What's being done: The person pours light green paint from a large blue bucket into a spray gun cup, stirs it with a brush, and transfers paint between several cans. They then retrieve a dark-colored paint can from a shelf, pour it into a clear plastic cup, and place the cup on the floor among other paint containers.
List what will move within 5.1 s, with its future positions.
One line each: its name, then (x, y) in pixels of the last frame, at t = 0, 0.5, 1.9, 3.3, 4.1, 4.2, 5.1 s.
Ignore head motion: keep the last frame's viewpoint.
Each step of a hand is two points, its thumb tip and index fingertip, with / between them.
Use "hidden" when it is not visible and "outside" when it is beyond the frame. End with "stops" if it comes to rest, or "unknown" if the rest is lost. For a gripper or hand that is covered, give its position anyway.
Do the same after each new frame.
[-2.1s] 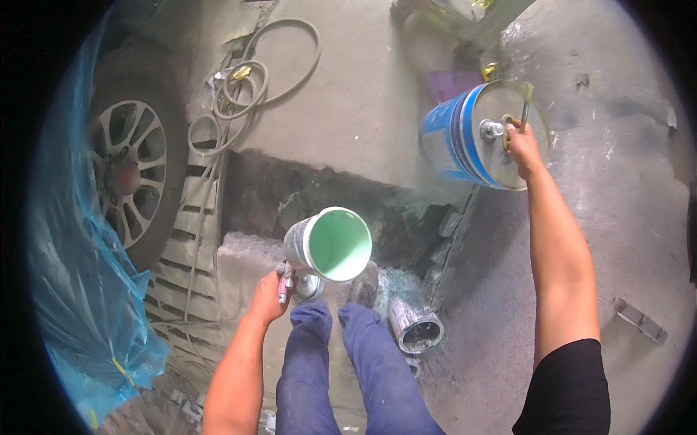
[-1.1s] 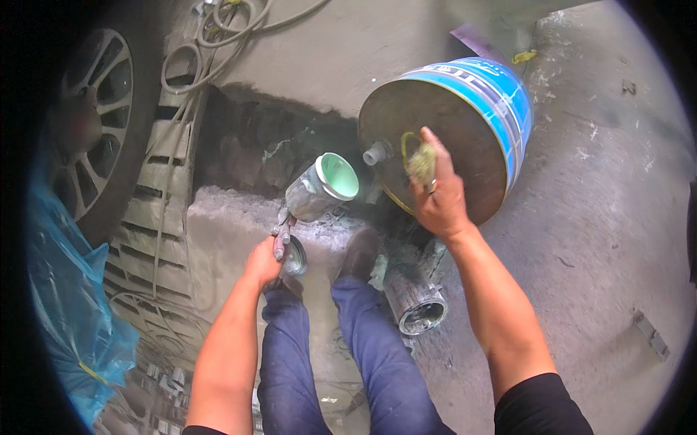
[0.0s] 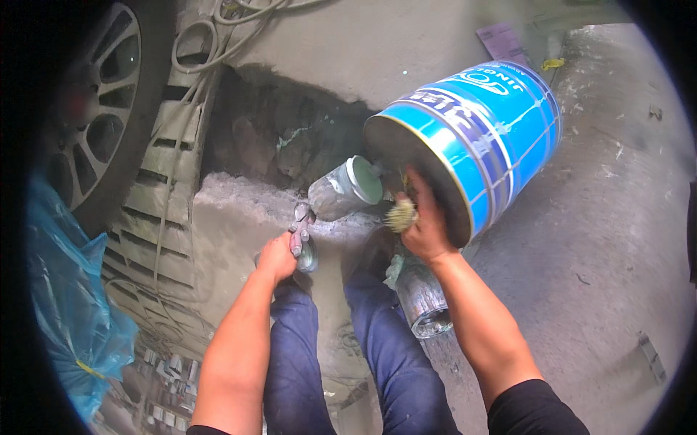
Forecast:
large blue metal bucket: (466, 147) (548, 147) (553, 124) stops
spray gun with paint cup: (335, 194) (354, 195) (337, 220) (358, 232) (363, 244) (356, 238) (356, 238)
wooden-handled paintbrush: (402, 214) (602, 180) (419, 276) (507, 288) (448, 351) (483, 295) (503, 363)
round spray cup lid: (306, 256) (319, 242) (301, 269) (300, 268) (302, 274) stops
left hand: (293, 246)/(292, 242) (300, 242)/(299, 232) (280, 273)/(281, 258) (287, 273)/(293, 256) (289, 275)/(293, 261) (287, 276)/(292, 260) (286, 279)/(287, 265)
right hand: (399, 198)/(407, 168) (573, 168)/(586, 146) (467, 299)/(445, 268) (541, 311)/(551, 302) (478, 350)/(491, 322) (504, 312)/(524, 288) (540, 361)/(564, 321)

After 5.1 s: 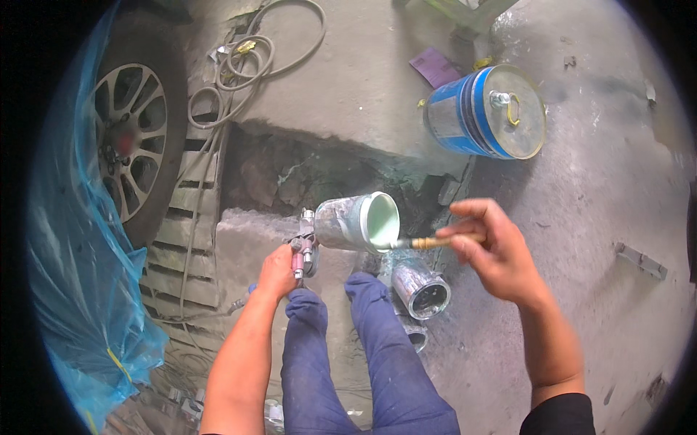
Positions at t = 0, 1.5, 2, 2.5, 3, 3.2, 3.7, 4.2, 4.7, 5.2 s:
spray gun with paint cup: (343, 225) (360, 247) (360, 251) (355, 251) (355, 260) (353, 254) (353, 250) (354, 255) (350, 245) (349, 234)
wooden-handled paintbrush: (427, 243) hidden (448, 290) (443, 259) (419, 275) (427, 280) (448, 292) (459, 268) (448, 300) (466, 261)
round spray cup lid: (308, 261) (327, 279) (318, 273) (314, 271) (315, 276) (316, 276) (311, 276) stops
left hand: (296, 262)/(296, 251) (319, 275)/(311, 270) (305, 268)/(308, 260) (302, 268)/(307, 258) (302, 272)/(308, 262) (302, 268)/(308, 262) (299, 268)/(302, 259) (300, 271)/(305, 262) (296, 267)/(298, 259) (300, 269)/(294, 265)
right hand: (456, 238)/(459, 206) (430, 260)/(419, 249) (470, 307)/(460, 291) (459, 281)/(451, 266) (432, 281)/(432, 268) (417, 281)/(412, 264) (464, 308)/(466, 294) (474, 283)/(485, 270) (465, 311)/(474, 301) (490, 281)/(505, 260)

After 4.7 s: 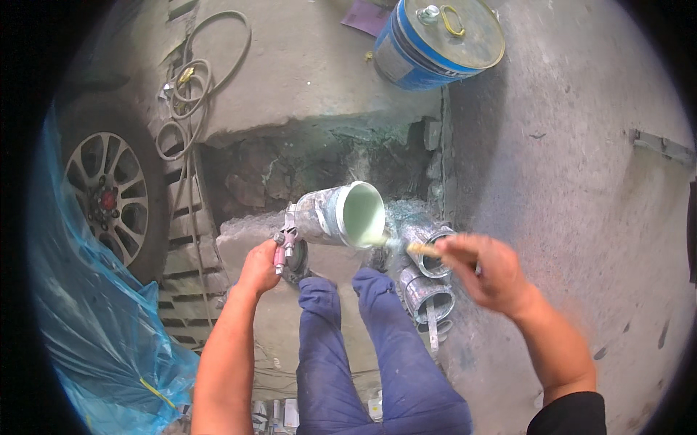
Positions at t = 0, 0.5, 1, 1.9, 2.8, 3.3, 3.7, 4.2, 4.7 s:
spray gun with paint cup: (328, 219) (325, 208) (304, 209) (301, 217) (311, 223) (343, 233) (353, 244) (353, 257) (339, 243)
wooden-handled paintbrush: (418, 249) (420, 194) (456, 158) (410, 169) (407, 189) (424, 209) (427, 209) (432, 189) (452, 177)
round spray cup lid: (295, 262) (296, 261) (305, 281) (302, 306) (303, 314) (305, 298) (301, 293) (302, 282) (298, 273)
left hand: (279, 256)/(280, 248) (284, 257)/(279, 255) (290, 274)/(284, 276) (290, 285)/(281, 286) (294, 292)/(284, 294) (300, 287)/(296, 285) (299, 287)/(295, 279) (292, 279)/(293, 268) (282, 271)/(284, 262)
right hand: (447, 259)/(451, 242) (461, 211)/(475, 179) (476, 165)/(487, 159) (450, 152)/(456, 125) (445, 172)/(448, 146) (439, 192)/(429, 139) (433, 180)/(426, 133) (439, 167)/(429, 130) (471, 148)/(469, 122)

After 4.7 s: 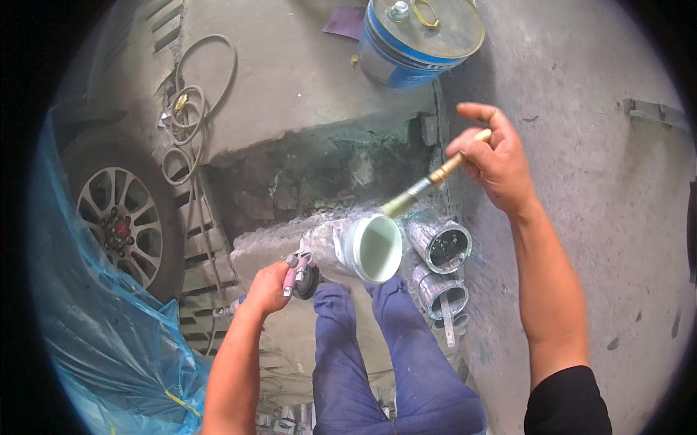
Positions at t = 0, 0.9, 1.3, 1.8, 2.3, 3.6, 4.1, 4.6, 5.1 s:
spray gun with paint cup: (343, 249) (338, 237) (339, 242) (335, 231) (338, 242) (338, 236) (341, 237) (337, 235) (336, 233)
wooden-handled paintbrush: (437, 176) (388, 255) (395, 244) (423, 240) (409, 237) (419, 269) (415, 220) (421, 258) (418, 210)
round spray cup lid: (306, 281) (307, 272) (307, 271) (303, 264) (306, 267) (309, 269) (310, 271) (306, 269) (304, 264)
left hand: (290, 280)/(291, 271) (289, 270)/(291, 261) (289, 271)/(292, 262) (287, 267)/(288, 257) (287, 268)/(293, 256) (292, 267)/(296, 257) (292, 271)/(295, 263) (288, 271)/(290, 261) (285, 268)/(289, 256)
right hand: (452, 145)/(449, 117) (397, 250)/(385, 221) (410, 260)/(401, 231) (447, 259)/(446, 235) (429, 254)/(428, 226) (451, 261)/(450, 232) (440, 244)/(434, 216) (452, 260)/(437, 245) (448, 231)/(444, 215)

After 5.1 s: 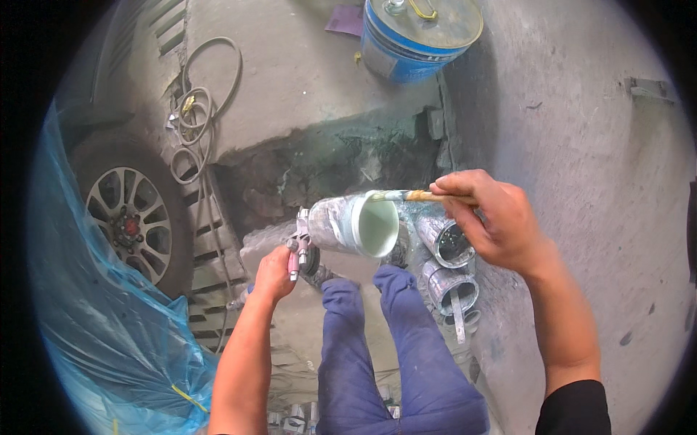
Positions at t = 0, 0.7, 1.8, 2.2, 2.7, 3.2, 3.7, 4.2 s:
spray gun with paint cup: (341, 227) (322, 238) (322, 174) (331, 170) (311, 180) (287, 248) (320, 257) (316, 255)
wooden-handled paintbrush: (417, 196) (453, 179) (396, 281) (398, 287) (411, 270) (426, 249) (430, 240) (428, 241)
round spray cup lid: (309, 259) hidden (374, 287) (377, 290) (378, 285) (398, 252) (398, 241) (397, 243)
left hand: (291, 262)/(294, 251) (292, 267)/(298, 256) (331, 233)/(322, 230) (335, 229)/(325, 222) (322, 241)/(315, 241) (305, 290)/(303, 276) (293, 305)/(296, 299) (289, 316)/(289, 308)
right hand: (448, 216)/(444, 200) (467, 195)/(471, 190) (388, 299)/(393, 289) (389, 302)/(392, 293) (390, 297)/(397, 288) (411, 267)/(418, 256) (412, 259)/(421, 246) (410, 260)/(417, 247)

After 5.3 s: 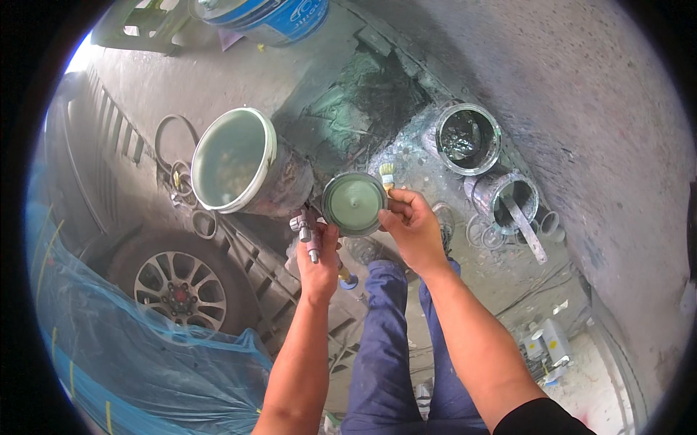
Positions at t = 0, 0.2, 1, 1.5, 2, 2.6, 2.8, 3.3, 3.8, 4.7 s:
spray gun with paint cup: (261, 174) (255, 174) (283, 159) (282, 159) (295, 153) (293, 146) (294, 144) (288, 143) (308, 135) (307, 136)
wooden-handled paintbrush: (388, 183) (417, 181) (384, 208) (382, 227) (409, 201) (404, 231) (410, 213) (422, 205) (407, 220) (402, 230)
round spray cup lid: (355, 203) (351, 202) (365, 197) (366, 200) (370, 202) (371, 205) (376, 206) (373, 211) (376, 217) (379, 227)
left hand: (332, 227)/(332, 232) (327, 225)/(327, 230) (341, 215)/(341, 222) (341, 217)/(340, 224) (346, 219)/(340, 221) (347, 218)/(342, 221) (348, 218)/(345, 219) (345, 218)/(341, 218) (347, 216)/(343, 214) (351, 220)/(347, 224)
right hand: (381, 214)/(389, 194) (411, 204)/(419, 183) (398, 208)/(409, 174) (399, 221)/(406, 192) (407, 206)/(414, 175) (404, 226)/(404, 197) (401, 213)/(401, 182) (418, 203)/(416, 174) (404, 219)/(393, 191) (400, 249)/(379, 218)

